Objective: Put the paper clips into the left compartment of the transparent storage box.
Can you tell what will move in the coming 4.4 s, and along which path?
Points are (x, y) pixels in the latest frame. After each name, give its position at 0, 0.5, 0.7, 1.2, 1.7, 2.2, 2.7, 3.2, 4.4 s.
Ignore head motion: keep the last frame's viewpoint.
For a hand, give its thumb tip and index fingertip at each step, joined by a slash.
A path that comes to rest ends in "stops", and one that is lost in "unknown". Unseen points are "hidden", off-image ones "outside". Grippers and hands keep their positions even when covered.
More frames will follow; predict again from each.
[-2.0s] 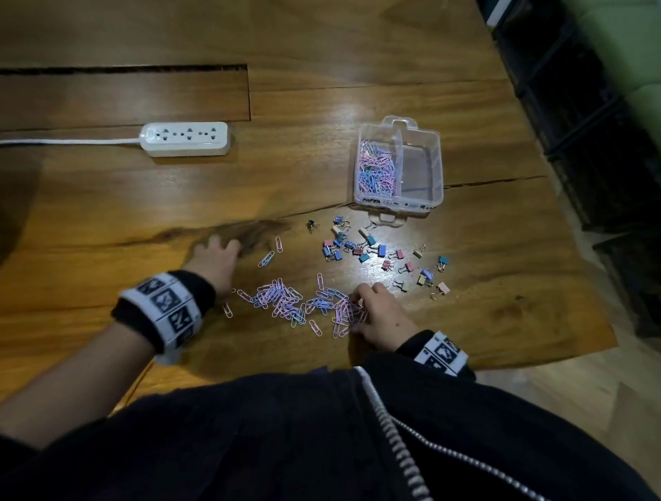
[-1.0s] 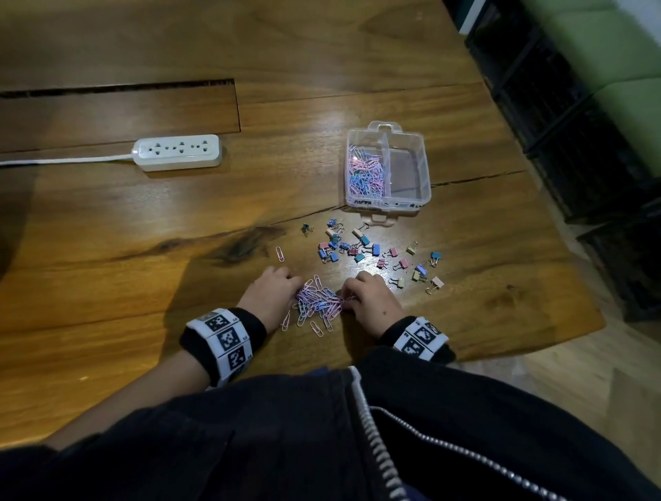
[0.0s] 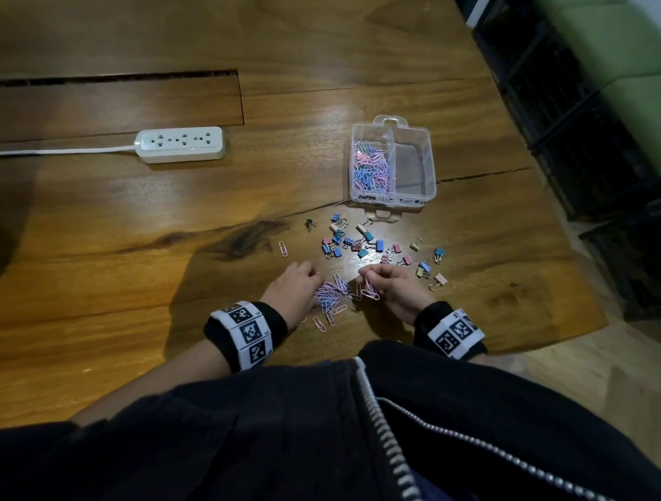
bunch of pink and blue paper clips: (329, 296) (305, 295) (304, 295) (312, 294) (308, 298) stops
left hand: (325, 296)/(328, 268) (305, 273)/(308, 271) (291, 267)/(296, 266) (311, 307)/(270, 302) (298, 293)/(284, 302) (363, 151)/(358, 160) (377, 163)/(383, 157) (339, 232)/(336, 224) (307, 259)/(307, 250)
right hand: (367, 276)/(360, 273) (328, 287)/(337, 274) (321, 302)/(329, 274) (334, 290)/(330, 289) (367, 203)/(369, 202) (371, 168)/(370, 162) (381, 210)/(374, 205) (359, 239)/(356, 230) (334, 273)/(329, 269)

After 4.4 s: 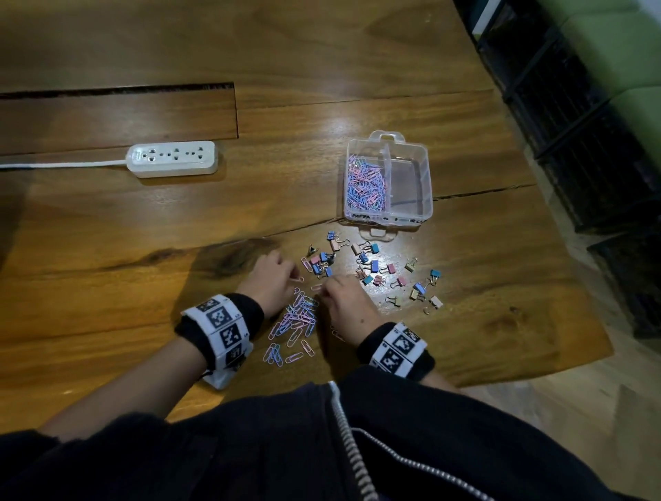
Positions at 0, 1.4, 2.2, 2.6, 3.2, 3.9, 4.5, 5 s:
bunch of pink and blue paper clips: (295, 319) (295, 319) (298, 319) (300, 319) (306, 340) (293, 338) (309, 334) (298, 336)
blue binder clip: hidden (343, 312) (333, 299) (336, 300) (340, 295) stops
left hand: (297, 280)/(298, 269) (241, 342)/(250, 308) (291, 337)/(284, 287) (296, 345)/(296, 283) (306, 324)/(309, 314) (277, 285)/(283, 290) (308, 330)/(303, 304) (299, 303)/(296, 312)
right hand: (324, 294)/(320, 290) (359, 300)/(351, 287) (326, 332)/(323, 299) (334, 317)/(336, 298) (327, 338)/(317, 300) (326, 307)/(325, 309) (324, 351)/(337, 318) (333, 331)/(335, 324)

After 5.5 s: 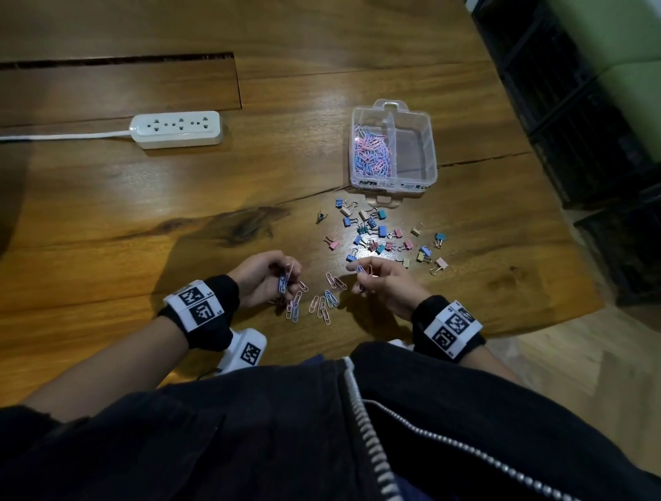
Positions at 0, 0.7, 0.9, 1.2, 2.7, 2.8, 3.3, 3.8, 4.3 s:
bunch of pink and blue paper clips: (287, 284) (304, 297) (308, 296) (271, 276) (304, 291) (305, 291) (302, 277) (311, 285) (316, 281)
left hand: (293, 263)/(301, 271) (304, 292)/(298, 291) (305, 284)/(298, 292) (282, 267)/(279, 259) (307, 295)/(299, 284) (308, 294)/(298, 288) (299, 256)/(303, 268) (327, 300)/(305, 267) (321, 289)/(308, 277)
right hand: (358, 279)/(350, 268) (316, 303)/(335, 272) (329, 285)/(335, 278) (333, 284)/(333, 280) (327, 292)/(333, 283) (328, 291)/(333, 289) (340, 291)/(337, 285) (352, 266)/(340, 260) (315, 291)/(328, 278)

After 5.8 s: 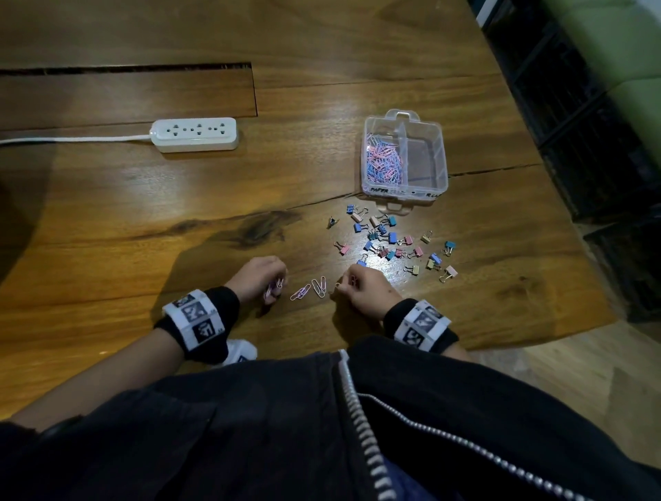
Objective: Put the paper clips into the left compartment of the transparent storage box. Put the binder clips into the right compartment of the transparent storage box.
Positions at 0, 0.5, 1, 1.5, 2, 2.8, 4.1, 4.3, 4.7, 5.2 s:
bunch of pink and blue paper clips: (275, 289) (308, 288) (297, 285) (286, 282) (388, 155) stops
teal binder clip: (450, 246) (450, 246) (450, 246) (450, 246) (450, 246) (450, 246) (450, 246) (450, 246) (446, 254) (440, 265)
left hand: (286, 270)/(285, 277) (314, 294)/(296, 283) (299, 276)/(291, 285) (302, 265)/(310, 270) (395, 132)/(404, 136) (367, 245)/(357, 246) (353, 185)/(354, 175) (346, 231)/(344, 200) (345, 243)/(354, 222) (382, 225)/(386, 225)
right hand: (338, 283)/(342, 287) (325, 276)/(330, 286) (317, 290)/(319, 280) (344, 283)/(347, 288) (410, 155)/(416, 161) (404, 217)/(412, 224) (403, 148)/(388, 141) (439, 188)/(428, 177) (428, 270)/(429, 241) (428, 271)/(429, 262)

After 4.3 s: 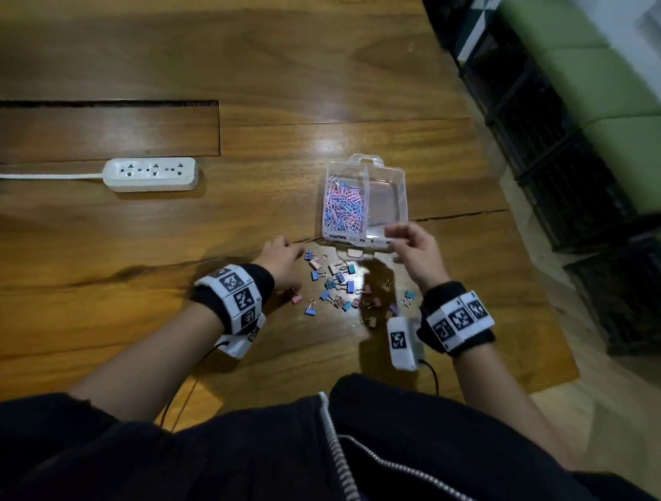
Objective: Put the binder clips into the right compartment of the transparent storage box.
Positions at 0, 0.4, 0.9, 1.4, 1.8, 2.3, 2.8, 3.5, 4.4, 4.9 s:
teal binder clip: (410, 295) (405, 305) (398, 317) (406, 304) (400, 223) (396, 228) hidden hidden hidden hidden
pale yellow binder clip: (386, 287) (386, 287) (386, 287) (386, 287) (386, 287) (382, 289) (393, 302) (408, 321) (396, 246) (391, 219)
left hand: (300, 281)/(302, 246) (299, 292)/(311, 269) (335, 278)/(340, 277) (374, 221)/(383, 203) (308, 271)/(332, 247) (321, 281)/(324, 274) (366, 250)/(368, 244) (327, 283)/(368, 264) (350, 248)/(358, 242) (379, 253)/(387, 251)
right hand: (392, 242)/(383, 230) (385, 323)/(388, 290) (384, 324)/(386, 314) (398, 313)/(397, 307) (394, 226)/(397, 217) (388, 310)/(377, 282) (401, 316)/(395, 306) (411, 317)/(402, 308) (389, 252)/(383, 238) (382, 305)/(375, 301)

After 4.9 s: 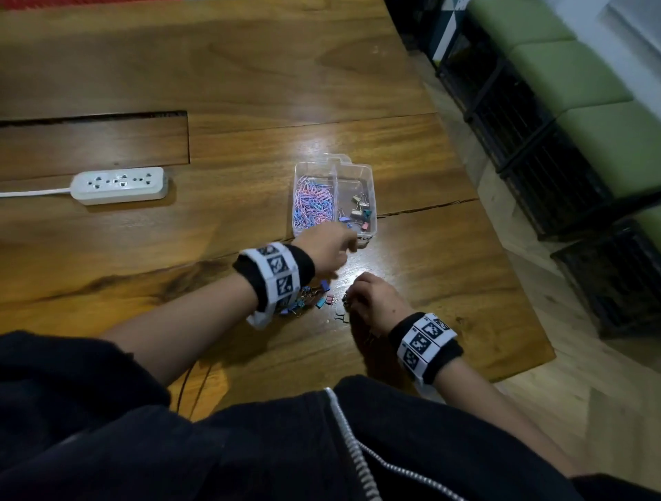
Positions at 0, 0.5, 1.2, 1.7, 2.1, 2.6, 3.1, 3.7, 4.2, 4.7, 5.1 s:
peach binder clip: (374, 333) (374, 333) (374, 333) (374, 333) (374, 333) (374, 333) hidden hidden hidden (370, 333) (368, 272)
left hand: (347, 248)/(355, 245) (328, 302)/(334, 295) (324, 287)/(330, 279) (320, 299)/(325, 290) (366, 212)/(363, 203) (281, 315)/(312, 295) (290, 305)/(294, 295) (351, 213)/(358, 209) (308, 312)/(330, 293) (293, 340)/(312, 326) (287, 335)/(298, 336)
right hand: (355, 299)/(349, 296) (357, 300)/(354, 292) (366, 235)/(368, 230) (362, 265)/(362, 265) (375, 291)/(375, 289) (366, 225)/(367, 220) (363, 346)/(335, 307) (355, 333)/(333, 315) (364, 331)/(361, 322) (366, 333)/(367, 327) (369, 271)/(367, 268)

